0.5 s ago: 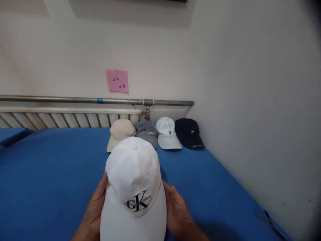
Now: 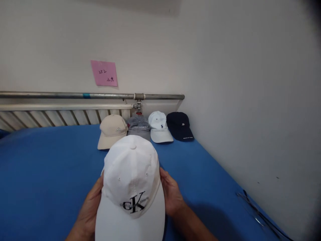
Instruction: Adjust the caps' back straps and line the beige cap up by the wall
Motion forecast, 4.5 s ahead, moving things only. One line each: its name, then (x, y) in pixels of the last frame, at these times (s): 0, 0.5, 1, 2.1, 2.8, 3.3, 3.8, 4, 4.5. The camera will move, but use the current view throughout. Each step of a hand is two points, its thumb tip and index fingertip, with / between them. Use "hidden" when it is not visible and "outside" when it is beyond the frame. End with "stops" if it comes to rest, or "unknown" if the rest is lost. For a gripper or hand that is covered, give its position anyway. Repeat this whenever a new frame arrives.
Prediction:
white CK logo cap: (131, 191) (132, 191) (133, 190) (129, 190) (131, 190) (136, 188) stops
left hand: (113, 173)/(132, 163) (116, 175)/(124, 165) (119, 175)/(131, 174) (114, 170)/(130, 164) (115, 170)/(123, 166) (115, 172)/(117, 172) (116, 172)/(117, 169) (115, 173)/(116, 168) (116, 175)/(115, 169)
right hand: (157, 167)/(147, 168) (157, 166)/(145, 166) (159, 169)/(146, 169) (151, 169)/(145, 167) (152, 168)/(146, 167) (155, 166)/(153, 167) (157, 167)/(155, 162) (157, 168)/(156, 162) (158, 173)/(157, 164)

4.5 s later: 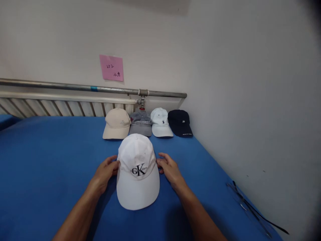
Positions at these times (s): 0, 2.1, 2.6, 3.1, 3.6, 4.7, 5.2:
white CK logo cap: (138, 170) (139, 178) (141, 186) (142, 188) (141, 189) (139, 192) (140, 188)
right hand: (158, 160)/(157, 154) (158, 157)/(156, 159) (158, 163)/(155, 158) (157, 168)/(154, 165) (154, 168)/(152, 166) (151, 168)/(149, 167) (153, 166)/(151, 164)

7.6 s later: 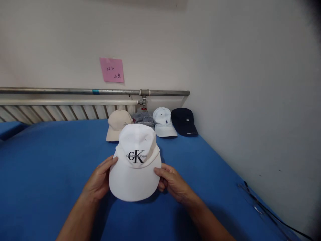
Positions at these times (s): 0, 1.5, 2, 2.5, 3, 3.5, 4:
white CK logo cap: (136, 161) (111, 191) (115, 213) (131, 217) (133, 216) (134, 227) outside
right hand: (154, 167)/(154, 173) (138, 188)/(140, 189) (141, 187)/(137, 180) (152, 190)/(150, 179) (156, 187)/(156, 181) (162, 183)/(161, 174) (159, 183)/(152, 177)

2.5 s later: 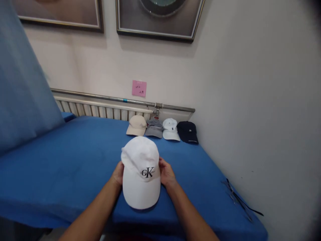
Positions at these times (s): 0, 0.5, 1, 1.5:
white CK logo cap: (141, 172) (143, 172) (143, 175) (143, 181)
left hand: (130, 154)/(138, 152) (130, 162)/(136, 156) (131, 163)/(134, 160) (129, 160)/(136, 159)
right hand: (156, 162)/(156, 156) (159, 161)/(160, 158) (163, 157)/(163, 152) (162, 156)/(158, 154)

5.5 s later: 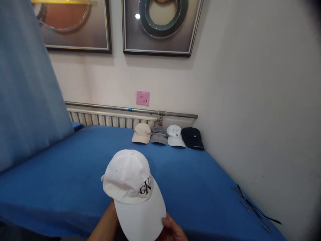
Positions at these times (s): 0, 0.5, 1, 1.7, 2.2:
white CK logo cap: (134, 189) (144, 183) (142, 186) (144, 197) (145, 203)
right hand: (160, 216)/(154, 208) (154, 216)/(149, 211) (156, 214)/(151, 211) (172, 203)/(165, 197) (170, 189)/(157, 187)

